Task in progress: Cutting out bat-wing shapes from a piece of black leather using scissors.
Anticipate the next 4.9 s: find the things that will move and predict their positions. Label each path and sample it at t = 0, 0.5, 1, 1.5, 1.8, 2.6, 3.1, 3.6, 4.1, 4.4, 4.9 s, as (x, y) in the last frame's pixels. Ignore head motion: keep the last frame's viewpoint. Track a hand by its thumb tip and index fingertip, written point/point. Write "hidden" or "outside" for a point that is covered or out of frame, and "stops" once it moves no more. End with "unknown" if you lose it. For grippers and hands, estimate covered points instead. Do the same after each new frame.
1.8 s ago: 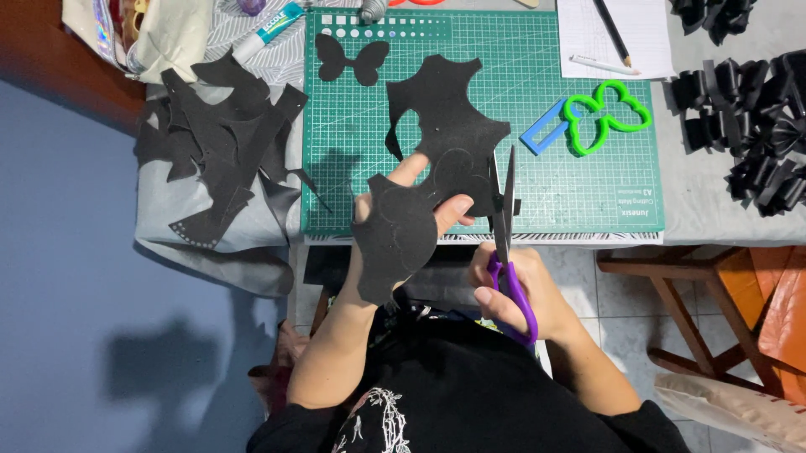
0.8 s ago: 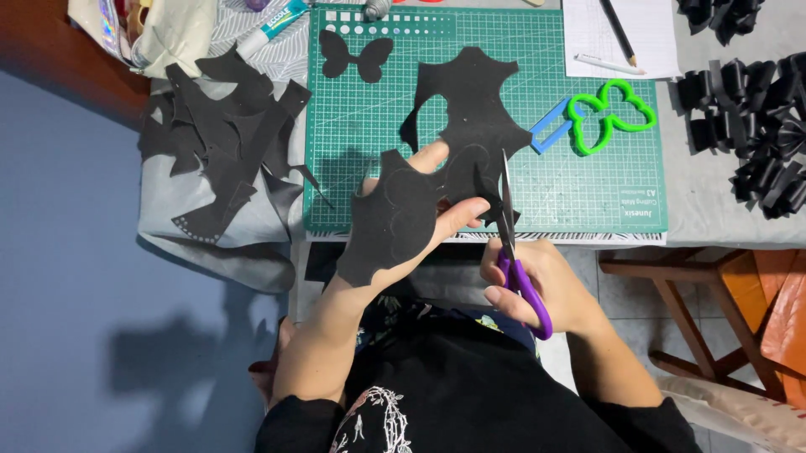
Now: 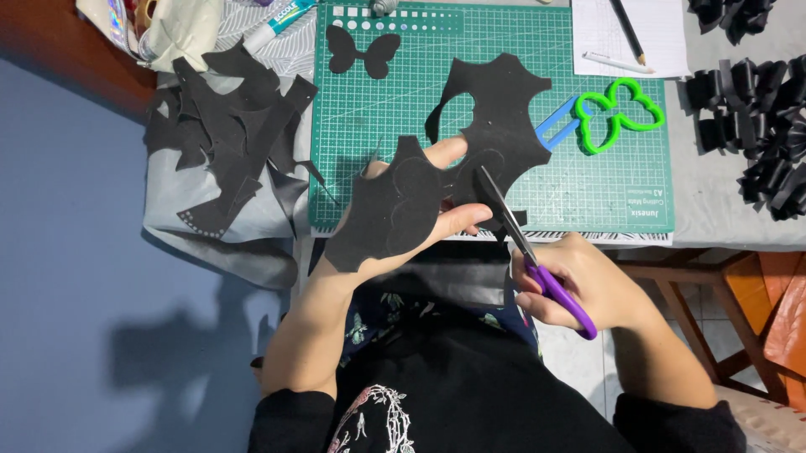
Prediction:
purple-handled scissors: (525, 249) (528, 255) (517, 243) (499, 242) (503, 243) (511, 250) (513, 252) (518, 255) (507, 243) (497, 240) (496, 242)
black leather piece with traced outlines: (456, 181) (454, 183) (469, 180) (460, 184) (457, 184) (456, 199) (452, 203) (453, 208) (465, 203) (455, 193) (466, 187)
left hand: (479, 214)/(462, 141) (478, 226)/(480, 153) (484, 212)/(476, 148) (473, 206)/(454, 141) (475, 218)/(458, 133) (467, 234)/(486, 148) (466, 238)/(494, 163) (451, 243)/(490, 169) (484, 236)/(466, 123) (480, 218)/(460, 192) (483, 208)/(482, 216)
right hand: (518, 304)/(545, 298) (528, 307)/(557, 300) (493, 299)/(509, 292) (467, 295)/(467, 283) (476, 297)/(492, 294) (499, 311)/(523, 303) (512, 310)/(535, 299) (534, 308)/(554, 298) (497, 304)/(496, 289) (469, 302)/(471, 291) (464, 306)/(465, 295)

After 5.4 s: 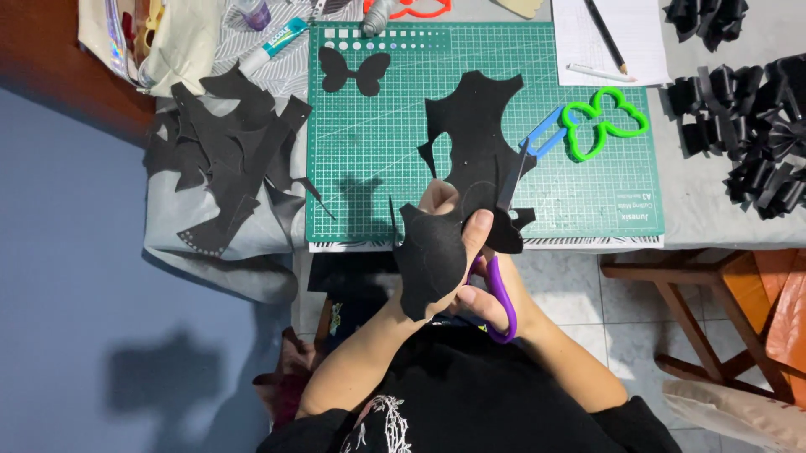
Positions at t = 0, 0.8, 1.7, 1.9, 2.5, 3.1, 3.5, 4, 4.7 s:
black leather piece with traced outlines: (466, 193) (472, 198) (482, 198) (480, 195) (481, 186) (472, 178) (469, 184) stops
left hand: (485, 206)/(477, 221) (490, 218)/(481, 227) (466, 233)/(466, 229) (471, 227)/(463, 245) (479, 213)/(477, 195) (478, 196)/(441, 195) (479, 203)/(438, 197) (477, 203)/(440, 194) (483, 206)/(443, 188)
right hand: (451, 301)/(448, 282) (497, 298)/(461, 260) (497, 294)/(462, 263) (489, 303)/(460, 267) (494, 299)/(474, 267) (479, 306)/(461, 268) (467, 312)/(448, 268) (465, 304)/(446, 265) (489, 311)/(477, 283)

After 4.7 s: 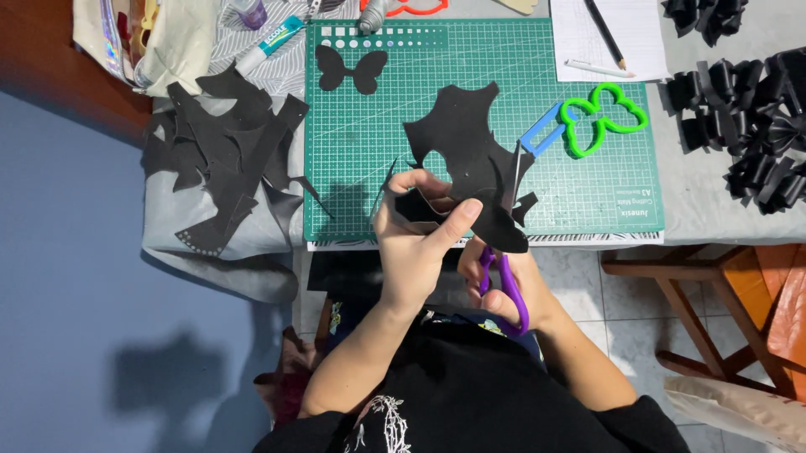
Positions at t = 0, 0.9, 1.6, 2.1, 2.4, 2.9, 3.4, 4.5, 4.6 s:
purple-handled scissors: (504, 237) (507, 241) (515, 250) (515, 257) (500, 246) (488, 236) (494, 235) (508, 241) (510, 242)
black leather piece with traced outlines: (469, 184) (476, 184) (480, 188) (480, 195) (474, 189) (461, 184) stops
left hand: (480, 205)/(440, 187) (485, 214)/(441, 155) (486, 216)/(455, 145) (471, 230)/(466, 157) (433, 162)/(437, 129) (470, 206)/(449, 187) (472, 207)/(449, 184) (470, 220)/(443, 196) (469, 220)/(441, 194)
right hand: (487, 310)/(475, 282) (487, 308)/(479, 283) (504, 320)/(516, 306) (510, 327)/(521, 313) (473, 312)/(481, 301) (460, 296)/(465, 279) (477, 297)/(481, 286) (508, 321)/(510, 295) (509, 322)/(513, 297)

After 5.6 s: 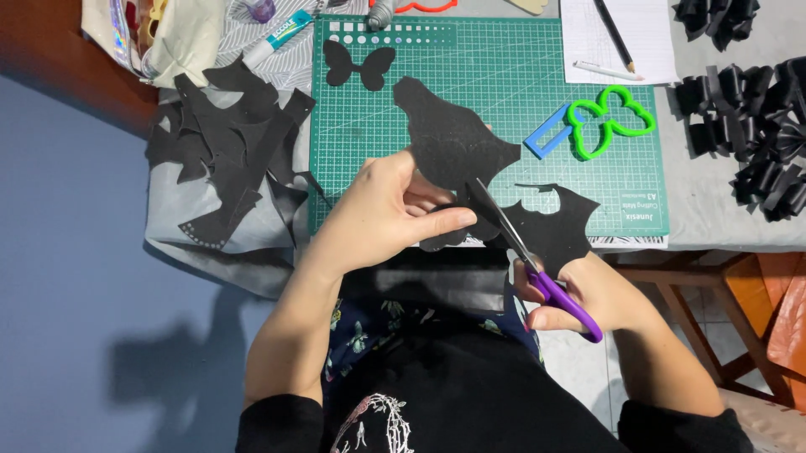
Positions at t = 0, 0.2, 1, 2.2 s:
black leather piece with traced outlines: (471, 193) (470, 195) (484, 192) (489, 204)
left hand: (461, 223)/(445, 186) (464, 227)/(451, 186) (471, 223)/(462, 176) (469, 243)/(451, 199)
right hand: (527, 333)/(545, 310) (529, 332)/(546, 312) (533, 323)/(530, 300) (544, 330)/(577, 295)

